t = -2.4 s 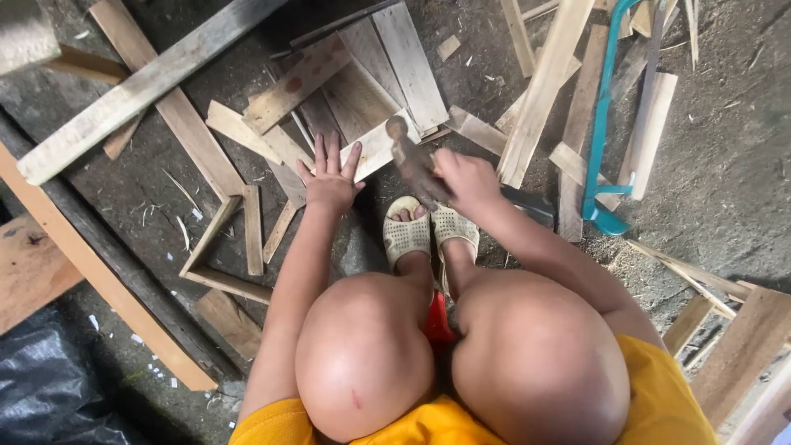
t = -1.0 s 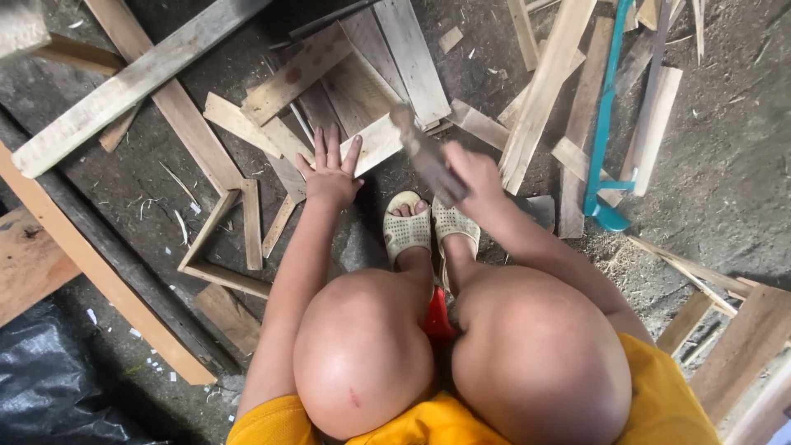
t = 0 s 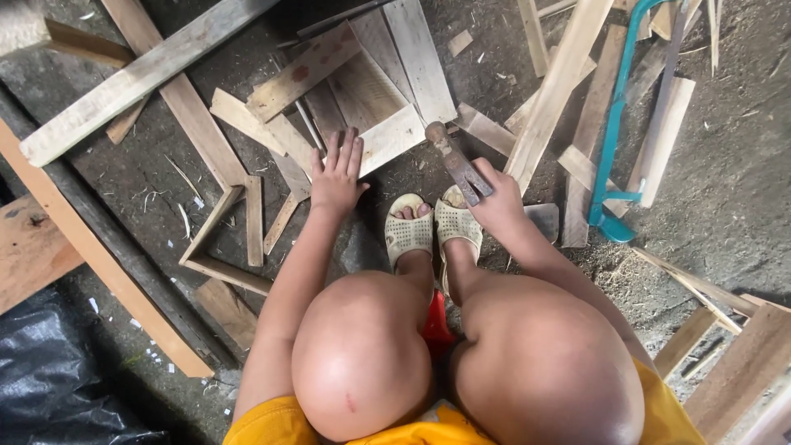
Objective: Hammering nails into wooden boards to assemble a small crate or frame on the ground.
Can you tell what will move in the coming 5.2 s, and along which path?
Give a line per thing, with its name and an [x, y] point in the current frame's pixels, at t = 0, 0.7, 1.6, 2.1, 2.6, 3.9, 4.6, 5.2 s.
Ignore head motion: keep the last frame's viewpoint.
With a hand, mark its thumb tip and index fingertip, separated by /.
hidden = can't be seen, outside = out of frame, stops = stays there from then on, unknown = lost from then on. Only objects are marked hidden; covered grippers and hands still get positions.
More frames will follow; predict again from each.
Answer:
claw hammer: [459, 167] [430, 163] [425, 155] [422, 153] [427, 142] [582, 173] [570, 179] [567, 184]
short pale wooden board: [383, 141] [383, 142] [383, 141] [382, 136] [379, 139] [379, 141] [383, 147] [379, 163]
left hand: [367, 186]/[357, 139] [368, 186]/[359, 139] [367, 195]/[359, 140] [369, 193]/[357, 136] [371, 196]/[358, 138] [359, 188]/[361, 149] [364, 198]/[367, 158] [375, 191]/[364, 147]
right hand: [464, 185]/[467, 176] [447, 181]/[452, 171] [446, 172]/[449, 165] [444, 170]/[449, 163] [450, 165]/[449, 148] [557, 184]/[563, 191] [556, 191]/[559, 196] [559, 198]/[560, 202]

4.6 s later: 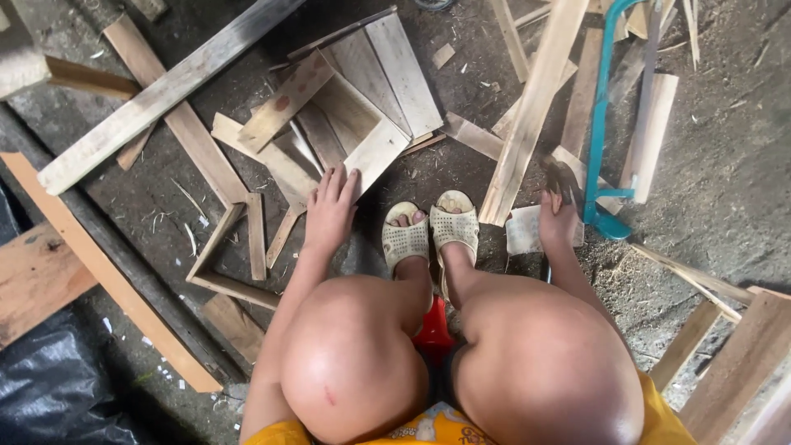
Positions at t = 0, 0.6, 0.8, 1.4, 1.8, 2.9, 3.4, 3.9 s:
claw hammer: [556, 183] [554, 188] [551, 189] [542, 191] stops
short pale wooden board: [370, 159] [368, 175] [370, 176] [353, 196] [334, 182] [297, 216] [293, 214] [299, 196]
left hand: [354, 209]/[355, 170] [365, 202]/[352, 160] [378, 192]/[360, 157] [366, 206]/[368, 202] [359, 199]/[361, 198] [262, 180]/[288, 182] [268, 177]/[292, 167] [274, 157]/[301, 151]
right hand: [542, 195]/[547, 200] [547, 202]/[550, 206] [547, 202]/[549, 213] [539, 205]/[541, 216] [538, 207]/[540, 219] [532, 219]/[539, 213] [538, 216]/[541, 209] [539, 212]/[544, 209]

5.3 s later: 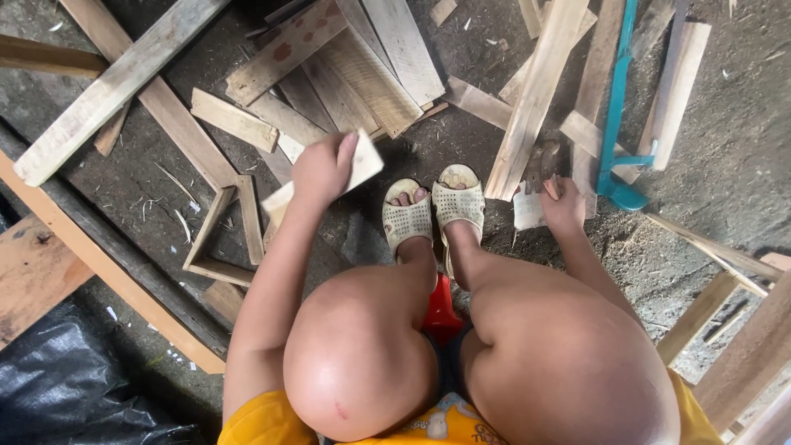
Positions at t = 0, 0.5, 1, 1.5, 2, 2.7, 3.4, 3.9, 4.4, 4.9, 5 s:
claw hammer: [549, 167] [552, 168] [539, 156] [422, 135] [413, 134] [414, 130] [408, 132] [401, 126] [406, 125] [409, 117] [410, 136]
short pale wooden board: [323, 177] [358, 142] [358, 142] [349, 146] stops
left hand: [353, 135]/[346, 138] [378, 104]/[368, 114] [384, 105]/[366, 116] [380, 111]/[367, 116] [381, 111]/[367, 115] [377, 152]/[358, 100] [383, 151]/[368, 104] [382, 151]/[366, 103] stops
right hand: [547, 186]/[548, 185] [548, 187]/[551, 188] [518, 172]/[533, 180] [426, 157]/[433, 149] [426, 156]/[436, 154] [420, 153]/[427, 141] [432, 157]/[436, 144] [417, 150]/[423, 134] [421, 148]/[425, 133] [419, 151]/[427, 149] [418, 156]/[424, 138]

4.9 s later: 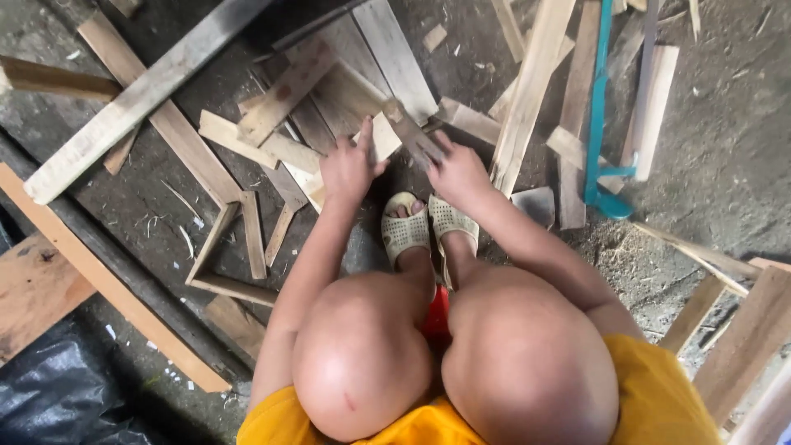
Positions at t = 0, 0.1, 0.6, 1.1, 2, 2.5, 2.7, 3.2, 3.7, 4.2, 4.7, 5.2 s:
claw hammer: [413, 135] [414, 151] [410, 143] [408, 144] [423, 130] [428, 137] [408, 145] [425, 124] [420, 132] [421, 146] [408, 150] [398, 139]
left hand: [385, 167]/[367, 123] [385, 166]/[367, 123] [387, 167]/[362, 124] [388, 169]/[358, 125] [388, 169]/[357, 125] [390, 168]/[358, 125] [388, 167]/[354, 125] [388, 169]/[353, 127] stops
right hand: [422, 166]/[430, 164] [422, 170]/[427, 154] [427, 163]/[431, 154] [424, 160]/[432, 147] [427, 158]/[435, 165] [424, 147]/[433, 156] [418, 161]/[426, 151] [433, 155]/[442, 152] [417, 155]/[424, 163] [425, 171]/[428, 158] [421, 173]/[420, 161] [414, 157]/[415, 149]

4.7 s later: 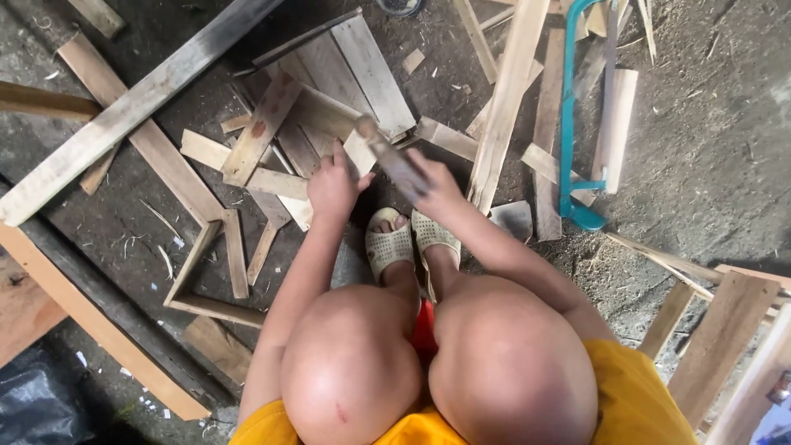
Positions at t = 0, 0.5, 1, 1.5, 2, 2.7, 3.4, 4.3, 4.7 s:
claw hammer: [392, 161] [381, 150] [385, 139] [402, 133] [405, 147] [395, 136] [409, 119] [411, 130] [422, 117]
left hand: [373, 179]/[333, 143] [372, 178]/[331, 141] [372, 178]/[331, 145] [370, 178]/[329, 148] [371, 178]/[330, 150] [372, 176]/[330, 148] [372, 176]/[329, 148] [372, 178]/[337, 160] [370, 176]/[336, 160]
right hand: [405, 182]/[403, 171] [397, 167]/[397, 160] [398, 161]/[406, 153] [402, 155]/[408, 148] [394, 160]/[412, 159] [395, 157]/[400, 157] [409, 147]/[417, 145] [400, 155]/[415, 168] [412, 142]/[421, 152]

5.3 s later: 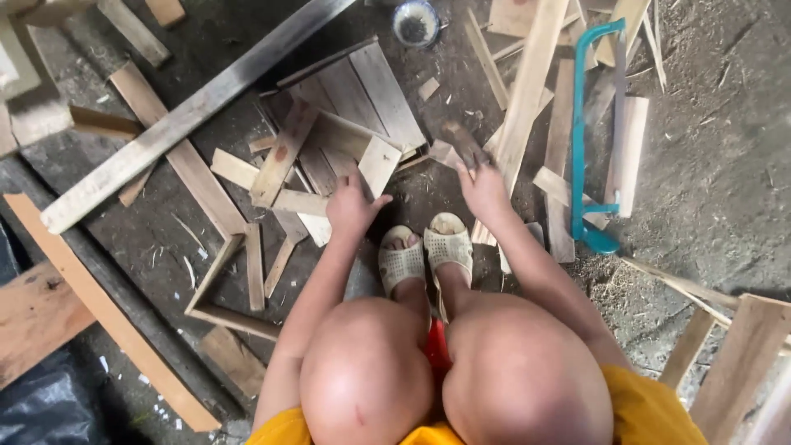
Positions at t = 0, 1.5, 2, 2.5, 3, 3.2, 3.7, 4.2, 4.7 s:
claw hammer: [466, 146] [476, 169] [417, 174] [407, 154] [408, 153] [420, 146] stops
left hand: [391, 199]/[357, 177] [379, 190]/[343, 152] [335, 224]/[332, 234] [330, 219]/[335, 224] [327, 218]/[332, 224] [326, 217]/[332, 225] [326, 218]/[333, 230] stops
right hand: [457, 164]/[469, 176] [473, 196]/[471, 198] [418, 198]/[419, 195] [412, 177]/[410, 182] [412, 174]/[414, 180] [415, 172]/[420, 175] [414, 163]/[417, 164] [403, 163]/[413, 170] [406, 163]/[403, 145]

